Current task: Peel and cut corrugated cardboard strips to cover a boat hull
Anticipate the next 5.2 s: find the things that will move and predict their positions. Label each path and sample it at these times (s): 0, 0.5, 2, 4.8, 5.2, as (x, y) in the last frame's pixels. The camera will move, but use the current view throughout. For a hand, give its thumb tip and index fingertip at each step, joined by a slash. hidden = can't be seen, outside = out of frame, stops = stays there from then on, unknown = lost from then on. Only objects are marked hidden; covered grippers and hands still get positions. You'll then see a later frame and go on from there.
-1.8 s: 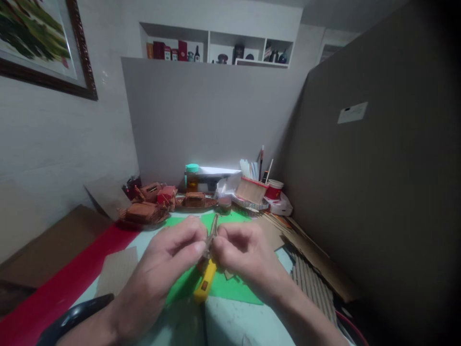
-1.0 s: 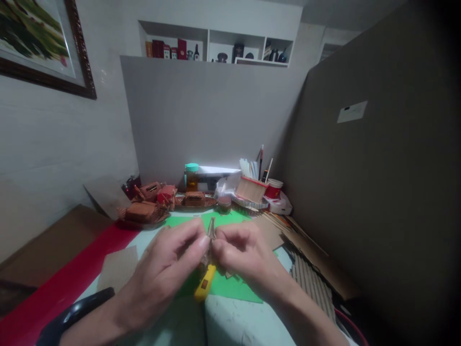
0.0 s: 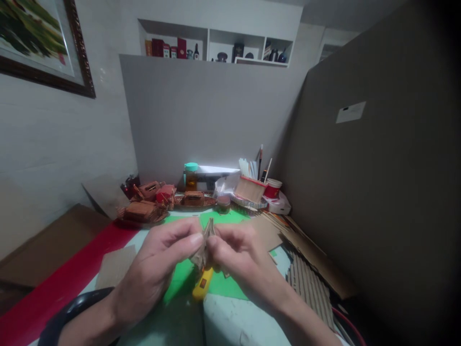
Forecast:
corrugated cardboard strip: (205, 246) (206, 238) (195, 257) (204, 241) (211, 225)
left hand: (202, 232)/(201, 259) (198, 226)/(199, 250) (184, 233)/(189, 228) (189, 229)/(206, 212) (210, 241)/(213, 205)
right hand: (205, 238)/(220, 263) (209, 232)/(225, 258) (204, 235)/(213, 267) (216, 235)/(215, 261) (226, 216)/(219, 237)

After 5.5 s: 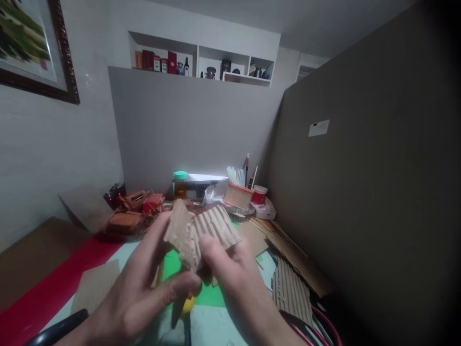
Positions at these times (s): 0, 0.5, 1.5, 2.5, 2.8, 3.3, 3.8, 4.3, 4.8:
corrugated cardboard strip: (196, 238) (192, 239) (200, 234) (194, 236) (189, 235) (183, 245) (181, 264) (179, 255) (182, 248)
left hand: (203, 265)/(194, 206) (198, 259)/(201, 219) (195, 253)/(202, 227) (182, 245)/(202, 245) (193, 244)/(195, 256) (178, 251)/(191, 224) (182, 233)/(192, 224) (182, 237)/(185, 243) (174, 222)/(173, 233)
right hand: (200, 231)/(200, 250) (193, 242)/(200, 267) (205, 233)/(204, 256) (198, 247)/(196, 261) (191, 261)/(189, 278) (192, 281)/(191, 286) (183, 261)/(189, 286) (183, 275)/(187, 269) (215, 232)/(208, 248)

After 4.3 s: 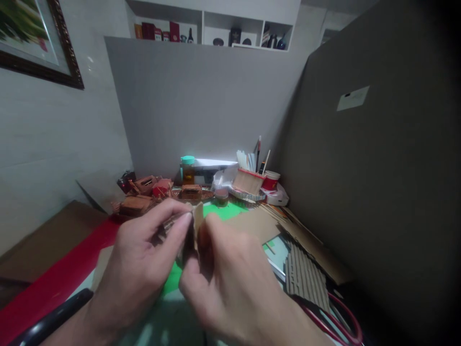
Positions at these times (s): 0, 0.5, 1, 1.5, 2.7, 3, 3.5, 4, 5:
corrugated cardboard strip: (189, 238) (193, 232) (189, 235) (193, 231) (222, 247) (182, 277) (185, 281) (214, 275) (186, 284)
flat brown cardboard liner strip: hidden (223, 215) (221, 216) (231, 207) (282, 181) (222, 206) (228, 201) (273, 168) (236, 191)
left hand: (192, 221)/(196, 226) (183, 204)/(182, 216) (199, 223)/(205, 211) (189, 231)/(194, 198) (214, 245)/(223, 228) (220, 231)/(229, 223) (207, 218)/(225, 212) (226, 240)/(237, 229) (210, 214)/(225, 231)
right hand: (195, 259)/(198, 253) (229, 216)/(222, 233) (222, 220)/(214, 238) (251, 190)/(234, 195) (311, 159)/(286, 167) (229, 229)/(216, 213) (220, 217)/(208, 215) (252, 186)/(246, 189) (211, 216)/(211, 221)

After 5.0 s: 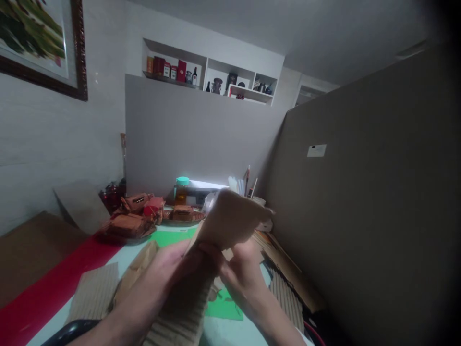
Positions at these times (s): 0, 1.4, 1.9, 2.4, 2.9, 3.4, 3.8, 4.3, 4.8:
corrugated cardboard strip: (184, 306) hidden hidden (211, 276) (221, 270) (208, 274) (207, 273) (211, 267) (214, 271)
flat brown cardboard liner strip: (229, 221) (298, 198) (286, 262) stops
right hand: (208, 244)/(207, 248) (285, 205)/(291, 201) (282, 219)/(275, 220) (247, 283)/(230, 223) (216, 297)/(212, 228) (206, 305)/(215, 223) (212, 289)/(209, 228) (211, 282)/(228, 301) (219, 285)/(242, 307)

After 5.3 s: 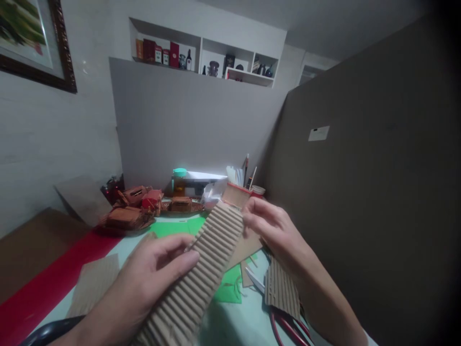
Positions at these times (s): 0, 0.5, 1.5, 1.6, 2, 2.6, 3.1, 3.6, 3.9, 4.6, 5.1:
corrugated cardboard strip: (202, 271) (194, 304) (182, 266) (183, 269) (186, 265) (192, 255) (184, 259) (178, 256) (158, 245) outside (135, 308)
thin cardboard sliver: hidden hidden hidden hidden hidden hidden hidden hidden (226, 273) outside outside
left hand: (209, 250)/(212, 239) (209, 266)/(216, 250) (186, 224)/(188, 219) (185, 226)/(188, 222) (196, 233)/(203, 232) (212, 262)/(215, 248) (206, 263)/(211, 251) (206, 261)/(205, 250) (186, 249)/(183, 239) outside (107, 284)/(101, 340)
right hand: (242, 215)/(249, 226) (214, 248)/(215, 251) (193, 291)/(198, 295) (194, 289)/(192, 298) (203, 277)/(206, 303) (218, 265)/(204, 252) (216, 266)/(203, 266) (218, 258)/(200, 264) (243, 242)/(229, 262) (207, 303)/(195, 299) (158, 242)/(158, 252)

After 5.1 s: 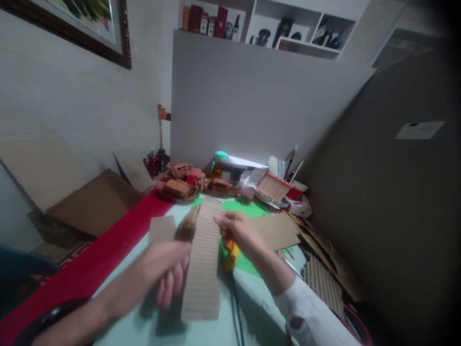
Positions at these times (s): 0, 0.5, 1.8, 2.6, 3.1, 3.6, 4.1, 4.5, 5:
corrugated cardboard strip: (204, 259) (196, 240) (234, 256) (266, 263) (262, 264) (261, 261) (266, 265) (272, 264) (302, 256)
left hand: (192, 237)/(188, 273) (192, 229)/(186, 230) (233, 252)/(225, 257) (261, 241)/(250, 221) (249, 237)/(249, 229) (246, 244)/(249, 250) (259, 265)/(261, 283) (270, 268)/(265, 290) (299, 263)/(299, 280)
right hand: (212, 214)/(212, 222) (204, 211)/(205, 209) (245, 247)/(244, 219) (271, 277)/(249, 241) (260, 284)/(247, 239) (252, 278)/(250, 234) (262, 283)/(276, 283) (278, 273)/(291, 287) (310, 256)/(311, 279)

